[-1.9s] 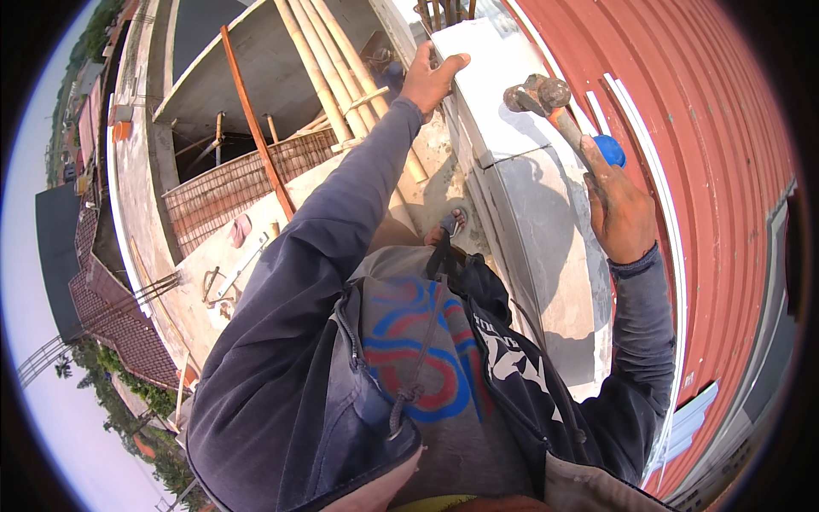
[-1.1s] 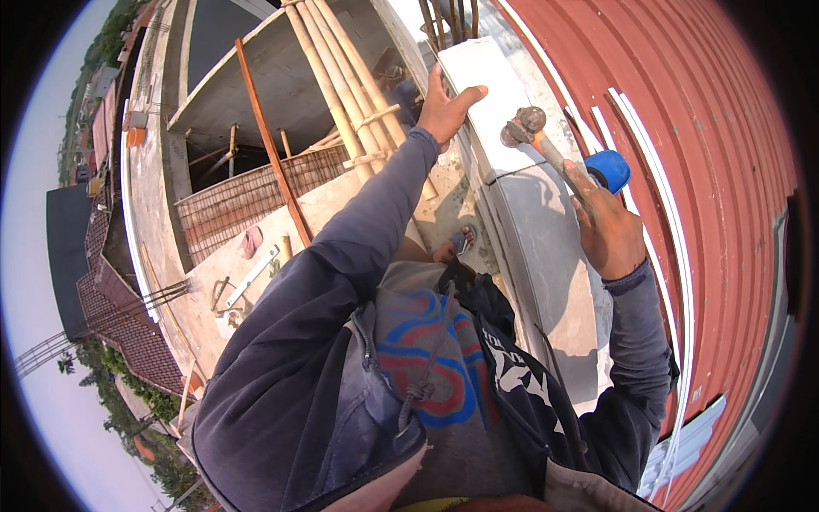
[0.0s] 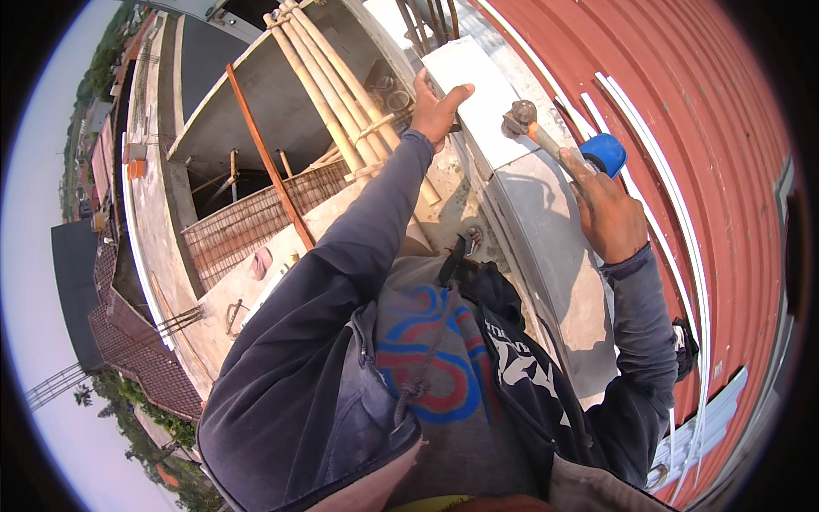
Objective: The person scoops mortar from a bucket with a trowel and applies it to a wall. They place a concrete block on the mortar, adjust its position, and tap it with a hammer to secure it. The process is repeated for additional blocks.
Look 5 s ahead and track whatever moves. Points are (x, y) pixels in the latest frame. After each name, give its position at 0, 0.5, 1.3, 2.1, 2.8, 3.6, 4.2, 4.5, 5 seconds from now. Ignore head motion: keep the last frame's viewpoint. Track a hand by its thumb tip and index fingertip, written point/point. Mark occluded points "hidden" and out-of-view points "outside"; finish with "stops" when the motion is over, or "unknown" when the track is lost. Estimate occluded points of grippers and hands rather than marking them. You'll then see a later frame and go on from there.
hammer with orange and black handle: (552, 147) (564, 165) (552, 183) (530, 176) (595, 306) (609, 297) (560, 197) (565, 216) (588, 324)
left hand: (470, 89)/(426, 71) (466, 88)/(427, 71) (457, 84)/(429, 64) (463, 83)/(432, 61) (462, 99)/(421, 67) (461, 98)/(416, 63) (461, 99)/(422, 68) (460, 97)/(418, 66) (434, 109)/(409, 85)
right hand: (579, 192)/(566, 152) (586, 209)/(573, 168) (571, 217)/(569, 181) (571, 213)/(566, 170) (586, 318)/(599, 289) (571, 315)/(595, 287) (545, 222)/(550, 203) (554, 241)/(557, 212) (576, 305)/(584, 293)

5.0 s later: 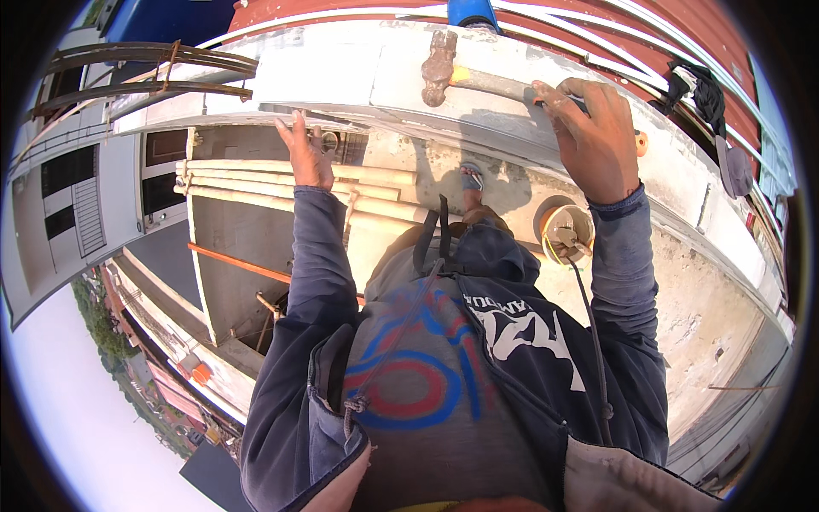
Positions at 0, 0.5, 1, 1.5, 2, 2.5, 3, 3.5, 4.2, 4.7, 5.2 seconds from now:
hammer with orange and black handle: (518, 91) (537, 82) stops
orange mortar bucket with yellow handle: (567, 232) (567, 232) (567, 232) (568, 235) (565, 235) (560, 242) (440, 260) (391, 292) (502, 245) (493, 289) (383, 275)
mortar trowel: (572, 239) (572, 239) (572, 239) (572, 239) (576, 243) (574, 267) (436, 183) (449, 126) (527, 274) (519, 320) (424, 280)
left hand: (301, 118)/(280, 125) (390, 292)/(390, 290) (376, 290)/(377, 289) (456, 322)/(442, 297) (560, 226)/(542, 211) (552, 229)/(541, 239) (405, 280)/(421, 281) (364, 312)/(379, 312) (462, 273)/(469, 267) (475, 295)/(461, 298) (354, 290)/(359, 299)
right hand: (554, 118)/(546, 100) (511, 319)/(515, 310) (548, 331)/(547, 330) (584, 265)/(589, 260) (581, 255)/(587, 246) (579, 288)/(583, 278) (466, 206)/(470, 188) (474, 157)/(485, 142) (533, 271)/(533, 250) (495, 261)/(493, 246) (446, 280)/(457, 254)

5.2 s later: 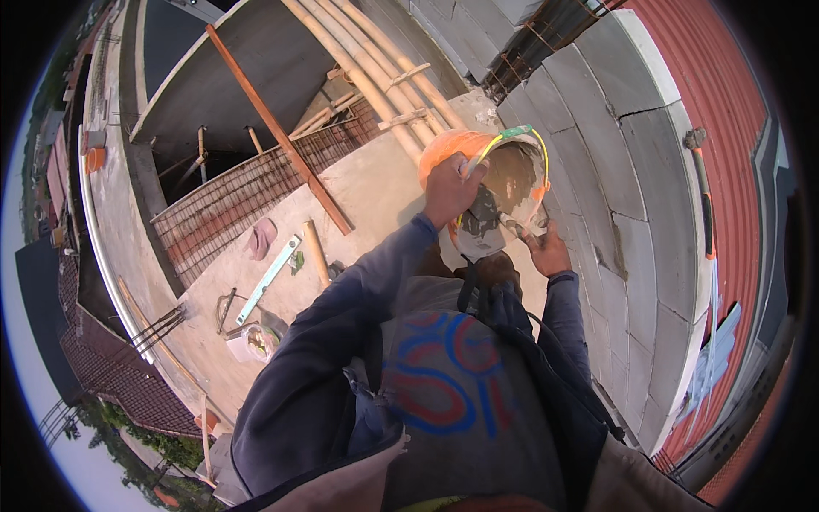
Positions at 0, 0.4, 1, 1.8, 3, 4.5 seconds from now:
orange mortar bucket with yellow handle: (489, 183) (481, 160) (515, 151) outside outside outside
mortar trowel: (502, 220) (482, 199) (515, 211) (445, 61) (394, 35) outside
left hand: (487, 166)/(465, 178) (469, 121)/(442, 142) (531, 151)/(512, 148) outside outside outside
right hand: (525, 235)/(545, 224) (489, 218)/(504, 192) (528, 233)/(530, 206) (441, 110)/(456, 76) (405, 40)/(401, 35) (532, 14)/(544, 3)

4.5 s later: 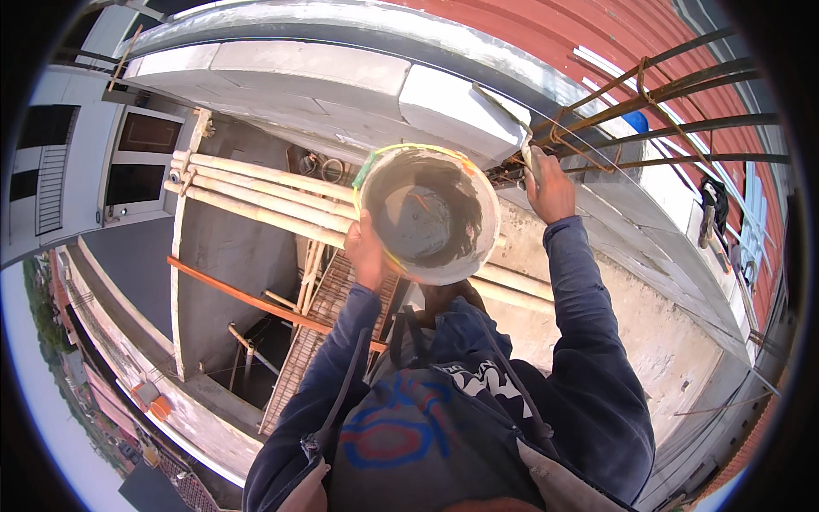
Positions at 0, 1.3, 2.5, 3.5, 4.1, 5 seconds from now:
orange mortar bucket with yellow handle: (427, 214) (297, 145) (291, 150) (263, 145) (232, 107) (194, 112)
mortar trowel: (512, 122) (344, 158) (364, 113) (372, 81) (269, 139) (233, 120)
left hand: (361, 215)/(372, 230) (248, 144)/(250, 169) (216, 178)/(236, 177) (199, 161)/(215, 175) (189, 118)/(192, 150) (138, 125)/(141, 164)
right hand: (528, 173)/(534, 148) (376, 188)/(367, 166) (415, 132)/(401, 126) (395, 118)/(391, 90) (294, 166)/(284, 136) (275, 144)/(244, 125)

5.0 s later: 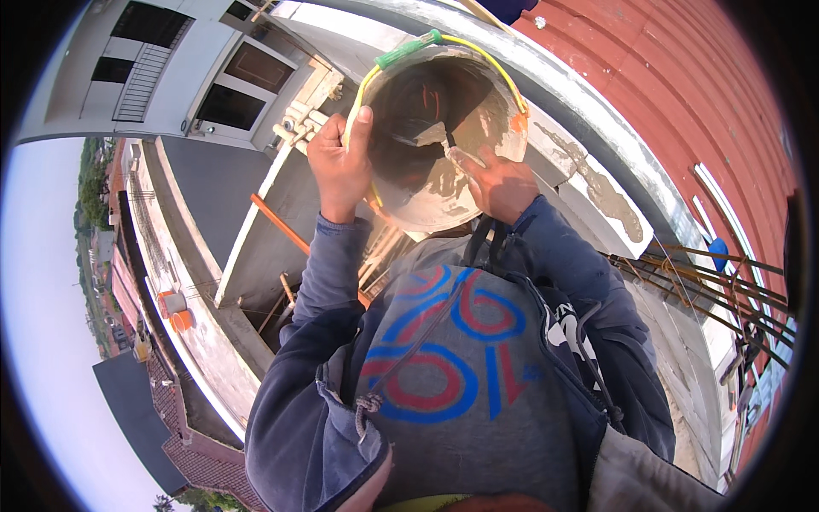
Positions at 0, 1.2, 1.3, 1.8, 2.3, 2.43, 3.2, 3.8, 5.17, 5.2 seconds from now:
orange mortar bucket with yellow handle: (438, 134) (450, 146) (442, 146) (444, 167) (448, 193) (439, 189) (402, 162) (421, 158) (490, 177) (492, 177)
mortar trowel: (442, 141) (436, 201) (427, 198) (483, 178) (586, 160) (563, 142) (496, 135) (537, 170) (498, 159) (492, 154)
left hand: (366, 110)/(351, 149) (399, 131)/(379, 167) (382, 130)/(370, 166) (362, 168)/(381, 176) (381, 188)/(394, 206) (371, 186)/(384, 203) (344, 150)/(352, 166) (367, 133)/(376, 145) (432, 151)/(421, 184) (437, 152)/(424, 184)
right hand: (474, 184)/(453, 153) (439, 219)/(442, 190) (436, 211)/(428, 196) (541, 209)/(518, 198) (600, 199)/(605, 186) (575, 178)/(581, 161) (489, 172)/(496, 147) (533, 213)/(538, 189) (528, 211)/(514, 181) (521, 202)/(506, 172)

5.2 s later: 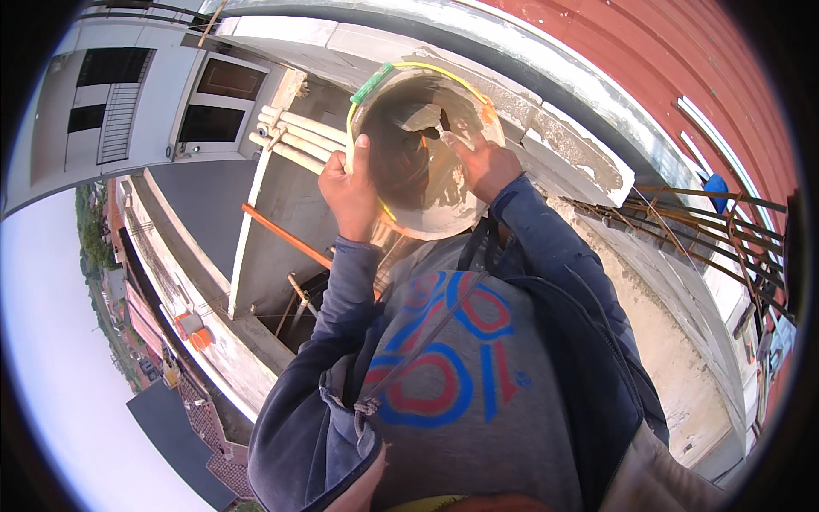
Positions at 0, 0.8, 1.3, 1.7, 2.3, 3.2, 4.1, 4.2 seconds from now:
orange mortar bucket with yellow handle: (425, 151) (389, 143) (356, 170) (350, 160) (405, 182) (389, 150) (415, 162) (439, 178)
mortar trowel: (433, 125) (411, 109) (367, 185) (345, 191) (589, 216) (532, 152) (453, 181) (453, 180)
left hand: (361, 139)/(357, 174) (347, 146)/(334, 189) (283, 175)/(275, 219) (254, 203)/(276, 211) (337, 198)/(347, 196) (328, 135)/(341, 135) (376, 138)/(382, 145) (409, 149)/(412, 154)
right hand: (474, 168)/(451, 141) (451, 169)/(429, 134) (389, 198)/(384, 176) (384, 196)/(358, 190) (610, 257)/(603, 233) (503, 193)/(522, 176) (461, 232)/(475, 209) (456, 225)/(468, 211)

